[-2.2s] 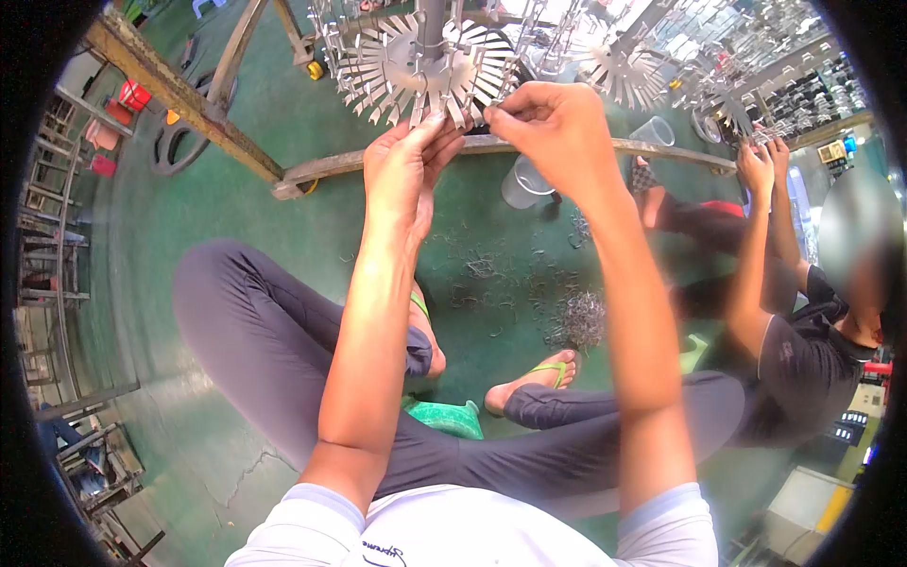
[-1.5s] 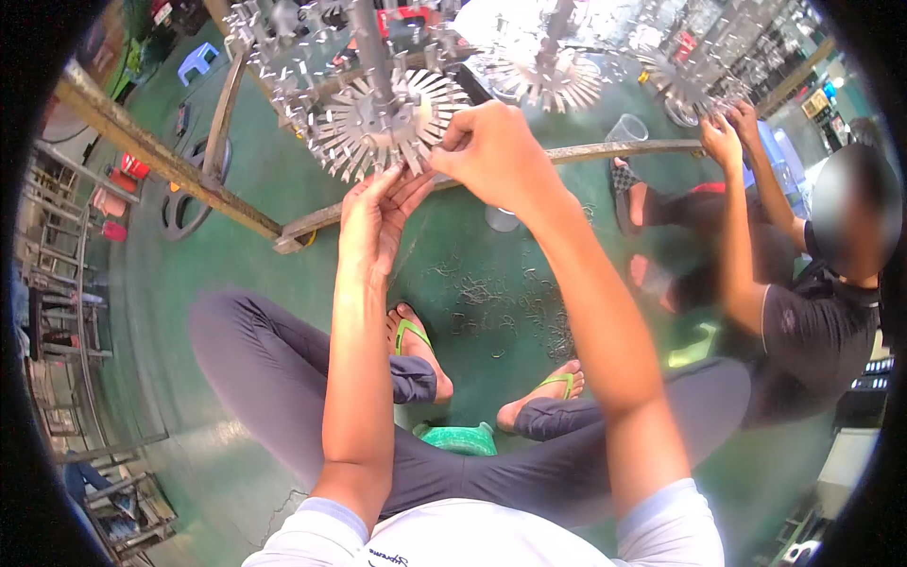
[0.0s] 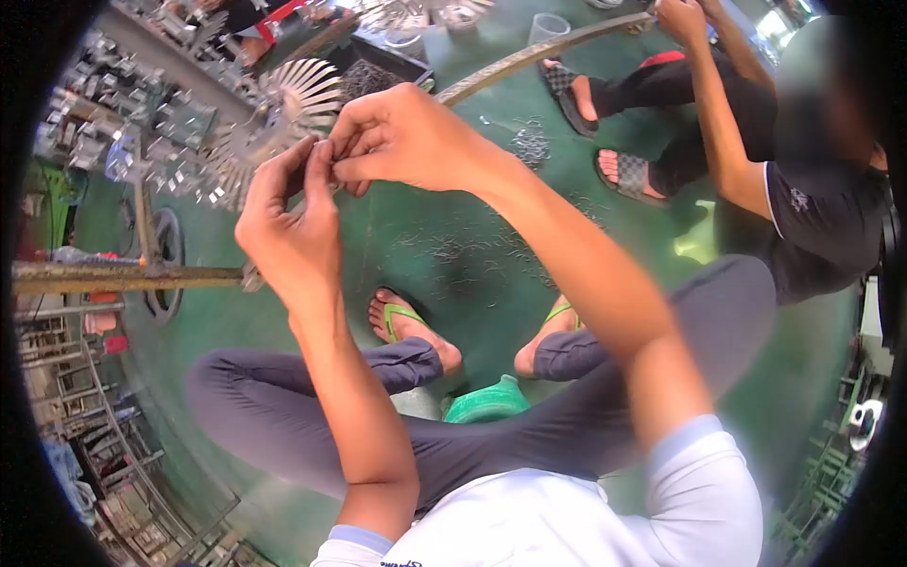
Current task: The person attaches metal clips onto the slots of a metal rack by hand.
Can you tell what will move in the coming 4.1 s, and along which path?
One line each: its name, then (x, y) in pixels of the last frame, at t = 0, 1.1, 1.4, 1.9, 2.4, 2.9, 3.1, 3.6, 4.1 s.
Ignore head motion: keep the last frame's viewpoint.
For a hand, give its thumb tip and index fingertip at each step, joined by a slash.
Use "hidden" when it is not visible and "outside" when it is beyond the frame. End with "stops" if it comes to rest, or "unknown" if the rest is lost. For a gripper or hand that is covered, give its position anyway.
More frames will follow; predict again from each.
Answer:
left hand: (318, 151)/(308, 143) (322, 137)/(308, 132) (324, 135)/(312, 129) (315, 136)/(306, 134) (320, 140)/(311, 140) (306, 150)/(292, 143) (322, 140)/(307, 136) (387, 93)/(367, 92) (381, 88)/(364, 94)
right hand: (342, 174)/(340, 163) (499, 238)/(492, 217) (463, 248)/(441, 236) (467, 248)/(455, 240) (446, 257)/(440, 249) (425, 260)/(416, 253) (434, 260)/(432, 253) (499, 279)/(500, 263) (489, 279)/(511, 255)

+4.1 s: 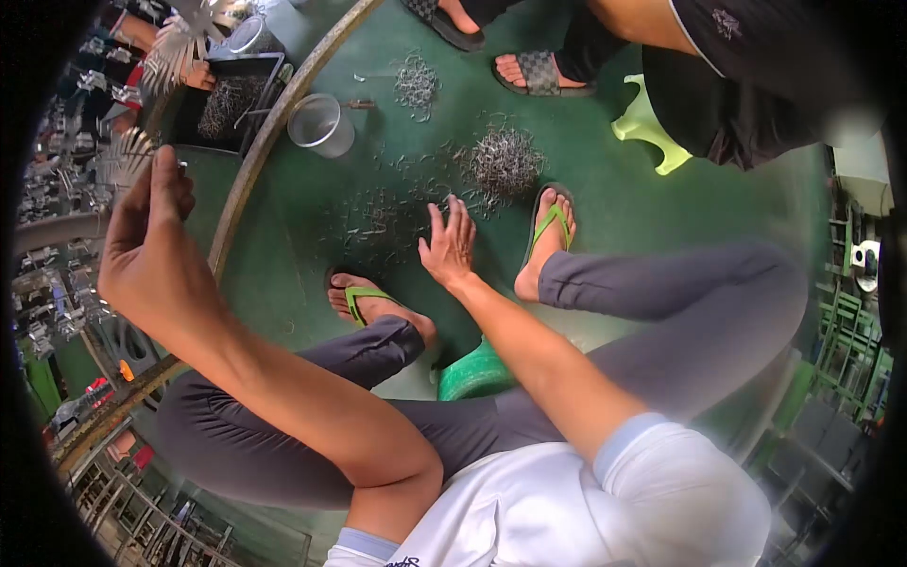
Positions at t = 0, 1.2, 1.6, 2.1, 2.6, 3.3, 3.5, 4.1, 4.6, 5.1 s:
small shiny metal piece: (183, 166) (174, 167) (174, 175) (173, 185) (178, 224) hidden hidden hidden hidden hidden
bent metal wire clip: hidden hidden hidden (304, 133) (163, 189) (177, 221) (172, 231) (159, 260) (150, 281) (149, 244)
left hand: (163, 148)/(160, 159) (155, 155)/(157, 166) (157, 181)/(156, 170) (153, 172)/(151, 177) (158, 222)/(156, 208) (158, 225)/(157, 214) (171, 258)/(162, 236) (187, 271)/(188, 270) (164, 265)/(172, 278) (139, 288)/(147, 252)
right hand: (422, 239)/(434, 206) (372, 190)/(379, 164) (376, 170)/(381, 163) (307, 144)/(310, 134) (187, 200)/(178, 180) (193, 227)/(185, 216) (192, 221)/(181, 209) (184, 253)/(175, 238) (138, 284)/(142, 256) (137, 238)/(145, 219)

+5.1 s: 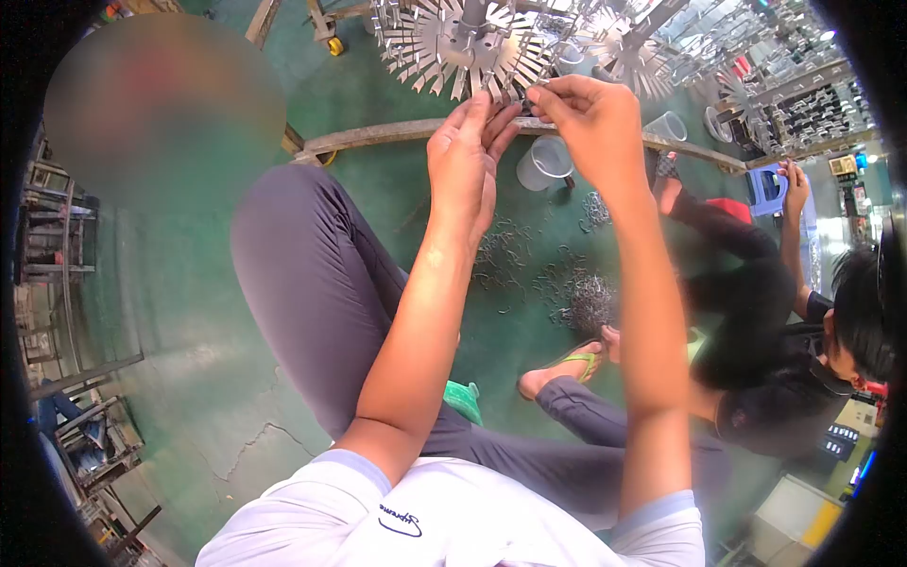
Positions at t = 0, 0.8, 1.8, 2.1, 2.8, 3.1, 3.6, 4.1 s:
left hand: (480, 95)/(494, 90) (475, 103)/(495, 105) (548, 138)/(543, 122) (570, 162)/(562, 141) (609, 188)/(603, 164) (579, 157)/(576, 133) (558, 133)/(560, 115) (565, 136)/(570, 119)
right hand: (537, 92)/(540, 91) (531, 106)/(533, 106) (559, 161)/(565, 166) (568, 183)/(572, 173) (599, 212)/(605, 207) (546, 312)/(547, 307) (535, 302)/(539, 286) (532, 272)/(567, 264)

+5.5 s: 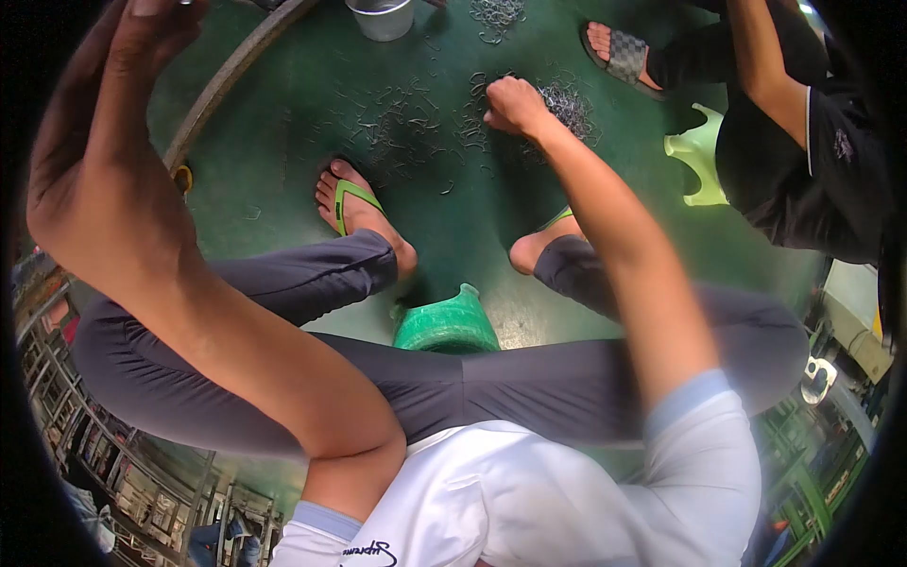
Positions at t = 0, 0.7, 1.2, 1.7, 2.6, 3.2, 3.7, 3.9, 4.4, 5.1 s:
small shiny metal piece: (186, 3) (170, 17) (167, 20) (180, 11) (178, 18) (149, 26) (126, 46) (129, 40) hidden hidden
left hand: (130, 32)/outside (141, 7)/(130, 15) unknown
right hand: (492, 113)/(499, 105) (489, 120)/(493, 119) (497, 82)/(491, 78) (515, 68)/(521, 68) (490, 65)/(511, 62) unknown

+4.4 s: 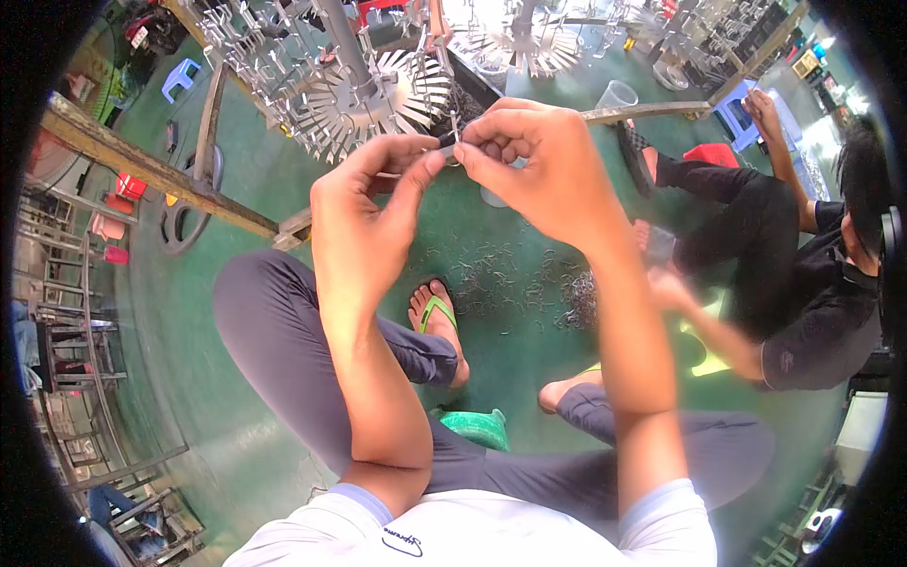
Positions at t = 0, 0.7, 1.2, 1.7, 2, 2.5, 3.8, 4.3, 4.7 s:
small shiny metal piece: (445, 153) (430, 120) (397, 122) (412, 120) (425, 126) (434, 135) (413, 139) (436, 161) (447, 156)
bent metal wire clip: hidden hidden hidden hidden (496, 144) (438, 143) (433, 154) (440, 134) (448, 141)
left hand: (438, 161)/(431, 146) (428, 135)/(423, 115) (404, 133)/(391, 113) (423, 136)/(410, 117) (429, 133)/(418, 114) (426, 138)/(411, 118) (417, 149)/(404, 130) (439, 167)/(429, 151) (450, 160)/(440, 150)
right hand: (468, 155)/(472, 143) (504, 158)/(507, 153) (537, 252)/(535, 252) (605, 261)/(609, 254) (510, 157)/(504, 148) (453, 161)/(455, 140) (443, 166)/(439, 149) (451, 150)/(448, 135) (470, 146)/(467, 132)

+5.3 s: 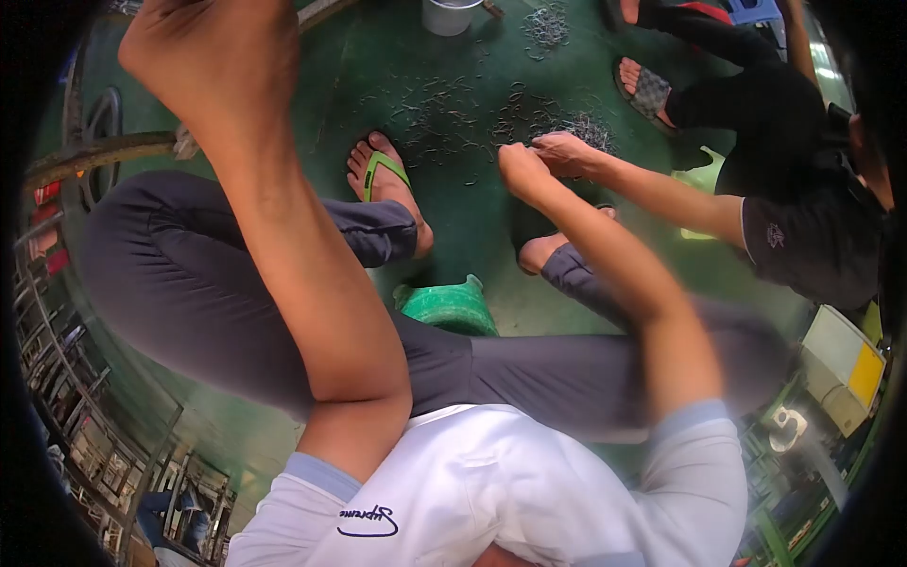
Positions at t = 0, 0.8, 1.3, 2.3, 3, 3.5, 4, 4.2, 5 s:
bent metal wire clip: hidden hidden (434, 38) outside outside outside outside outside outside
right hand: (507, 168)/(507, 168) (509, 163)/(510, 158) (439, 57)/(451, 44) outside outside outside outside outside outside

